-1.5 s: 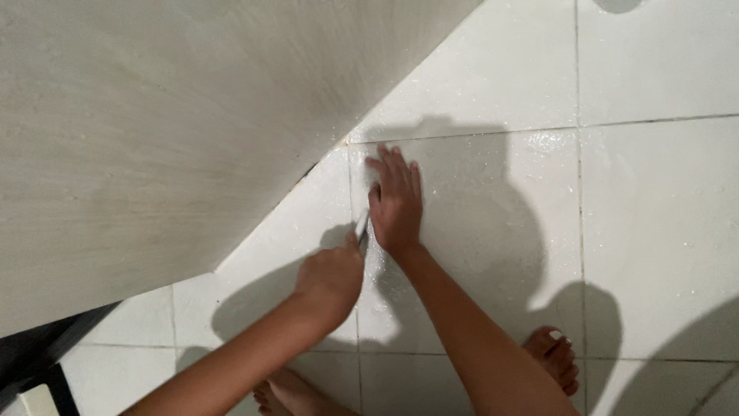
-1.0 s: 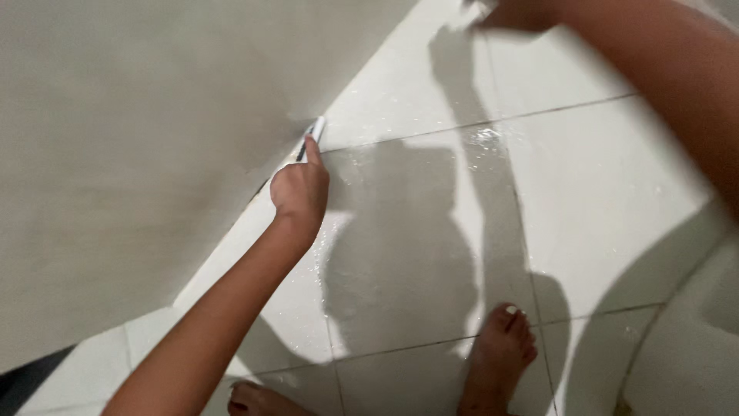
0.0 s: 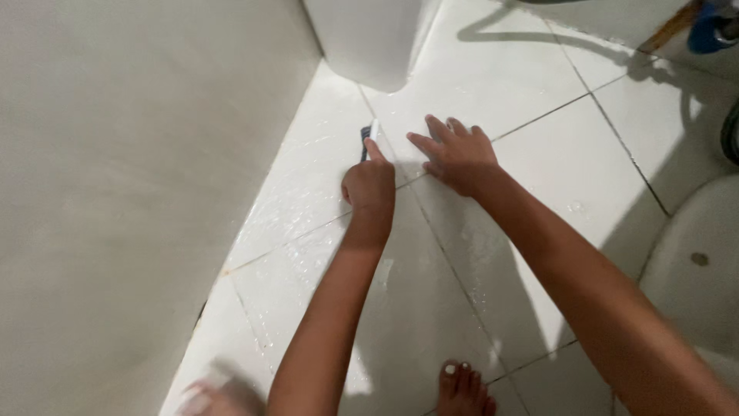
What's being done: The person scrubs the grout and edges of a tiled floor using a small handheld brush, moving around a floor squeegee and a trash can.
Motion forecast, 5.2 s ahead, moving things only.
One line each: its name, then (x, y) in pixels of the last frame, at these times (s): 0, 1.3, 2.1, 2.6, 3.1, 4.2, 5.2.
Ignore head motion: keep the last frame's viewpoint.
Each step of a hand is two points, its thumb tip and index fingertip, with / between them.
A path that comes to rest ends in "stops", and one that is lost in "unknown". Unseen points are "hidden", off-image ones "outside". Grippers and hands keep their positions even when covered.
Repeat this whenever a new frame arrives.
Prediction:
white scrub brush with dark bristles: (368, 147) (447, 32) (428, 61) (552, 84) (525, 60) (486, 56) (439, 42)
left hand: (373, 181)/(364, 139) (440, 79)/(441, 32) (428, 73)/(419, 57) (549, 107)/(554, 73) (511, 80)/(529, 41) (475, 77)/(481, 41) (449, 76)/(453, 50)
right hand: (427, 169)/(413, 133) (497, 154)/(530, 116) (506, 153)/(542, 118) (513, 136)/(552, 106) (538, 131)/(586, 102) (542, 139)/(599, 115) (541, 139)/(597, 118)

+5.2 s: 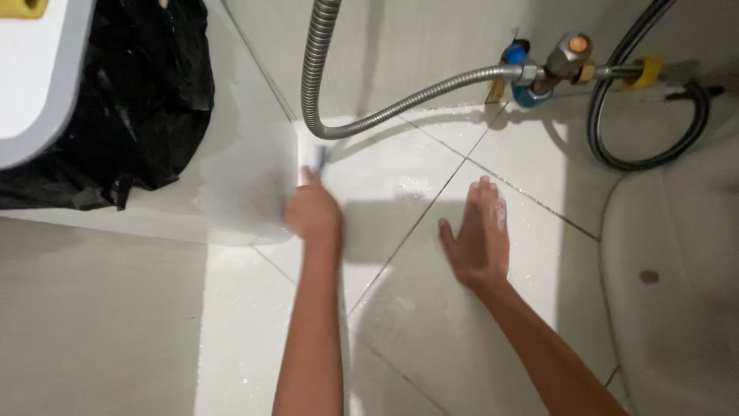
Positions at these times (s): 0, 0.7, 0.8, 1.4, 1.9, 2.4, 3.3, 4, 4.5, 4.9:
white scrub brush with dark bristles: (314, 168) (376, 144) (390, 134) (478, 134) (407, 116) (444, 99) (447, 116) (459, 92) (444, 115) (448, 114)
left hand: (338, 191)/(330, 168) (370, 163)/(360, 132) (387, 166)/(382, 131) (529, 116)/(528, 115) (404, 114)/(397, 127) (470, 104)/(492, 87) (467, 111)/(482, 94) (489, 100)/(494, 93) (468, 108)/(481, 95) (466, 109)/(491, 84)
right hand: (442, 223)/(480, 184) (440, 223)/(479, 183) (436, 223)/(477, 183) (440, 218)/(477, 181) (437, 213)/(472, 175) stops

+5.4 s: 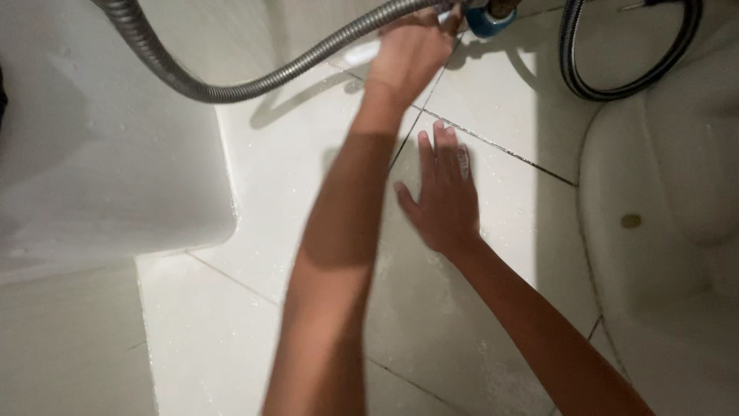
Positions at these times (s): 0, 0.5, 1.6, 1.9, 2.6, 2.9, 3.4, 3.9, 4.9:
white scrub brush with dark bristles: (398, 37) (385, 38) (392, 57) (321, 168) (319, 254) (343, 270) (267, 243) (255, 239) (262, 224)
left hand: (420, 37)/(450, 2) (417, 35)/(432, 16) (391, 64)/(394, 58) (323, 140)/(364, 151) (313, 253)/(334, 234) (359, 270)/(363, 258) (285, 294)/(273, 264) (263, 286)/(232, 254) (347, 260)/(318, 243)

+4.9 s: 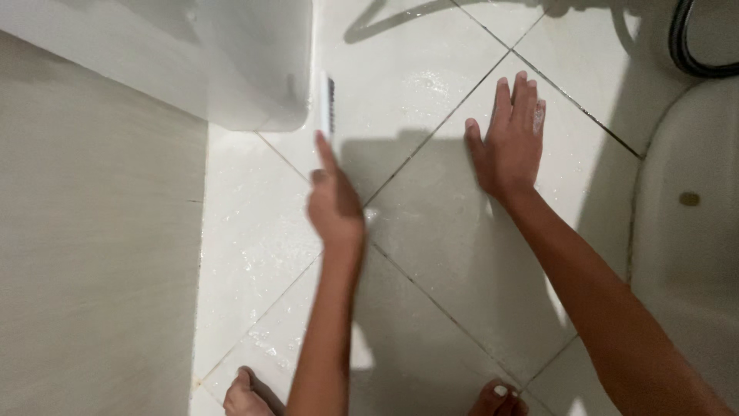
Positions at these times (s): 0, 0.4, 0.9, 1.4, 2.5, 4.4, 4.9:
white scrub brush with dark bristles: (326, 129) (334, 153) (376, 215) (384, 188) (524, 128) (368, 191) (313, 233)
left hand: (395, 183)/(370, 164) (348, 184)/(342, 176) (336, 260)/(361, 211) (370, 214)/(356, 208) (502, 156)/(503, 116) (348, 256)/(345, 203) (108, 96)/(80, 85)
right hand: (470, 125)/(508, 81) (474, 130)/(508, 90) (472, 137)/(504, 95) (466, 146)/(499, 106) (515, 163)/(559, 139) (435, 159)/(473, 133) (251, 77)/(268, 5)

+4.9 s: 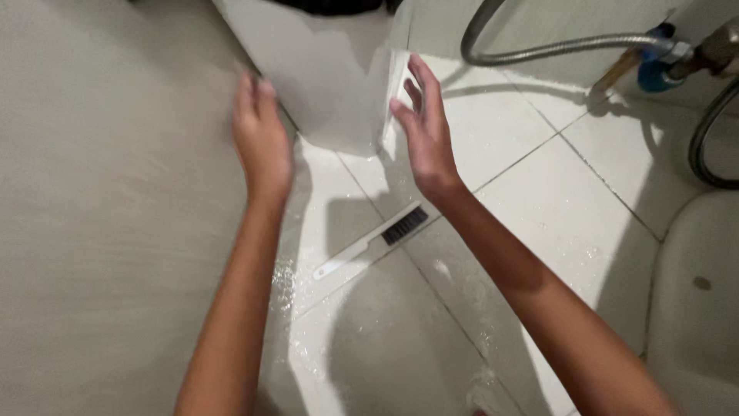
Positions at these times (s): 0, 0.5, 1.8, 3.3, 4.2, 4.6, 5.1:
white scrub brush with dark bristles: (372, 240) (372, 240) (372, 240) (329, 200) (347, 180) (308, 159) (317, 143)
white trash can with black liner: (323, 64) (419, 50) outside (590, 177) stops
left hand: (276, 92)/(247, 80) (374, 128)/(342, 101) (585, 215)/(564, 151) (323, 223)/(313, 222) (338, 189)/(332, 204) (316, 176)/(324, 187) (327, 152)/(324, 174)
right hand: (397, 102)/(417, 56) (543, 35)/(522, 30) (652, 270)/(645, 262) (417, 178)/(418, 169) (414, 172)/(420, 161) (414, 174)/(418, 165) (426, 174)/(427, 178)

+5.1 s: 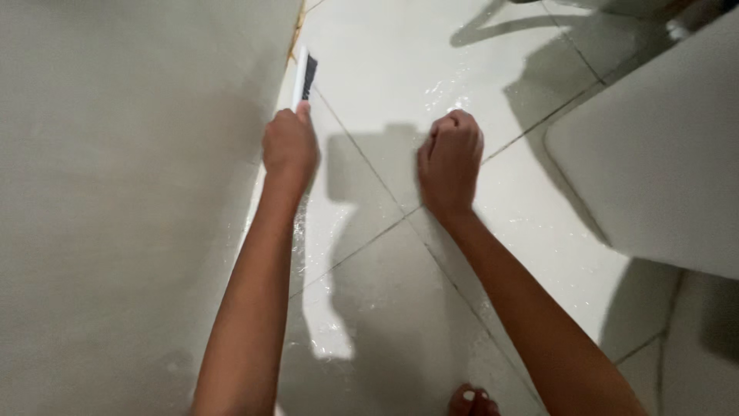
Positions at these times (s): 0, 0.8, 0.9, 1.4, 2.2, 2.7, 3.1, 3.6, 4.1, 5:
white scrub brush with dark bristles: (300, 98) (388, 79) (372, 102) (363, 134) (392, 15) (367, 148) (390, 15) (389, 99) (383, 104) (295, 54)
left hand: (313, 110)/(311, 135) (393, 102)/(381, 84) (382, 106)/(377, 91) (345, 167)/(336, 159) (384, 66)/(375, 22) (366, 204)/(360, 156) (395, 71)/(377, 22) (384, 155)/(372, 110) (380, 164)/(370, 110) (306, 115)/(285, 66)
right hand: (431, 138)/(432, 142) (424, 138)/(431, 133) (424, 138)/(431, 132) (426, 137)/(428, 138) (426, 134)/(434, 127) (407, 133)/(414, 97) (399, 133)/(405, 101) (396, 130)/(401, 92) (397, 131)/(403, 92) (396, 128)/(398, 94)

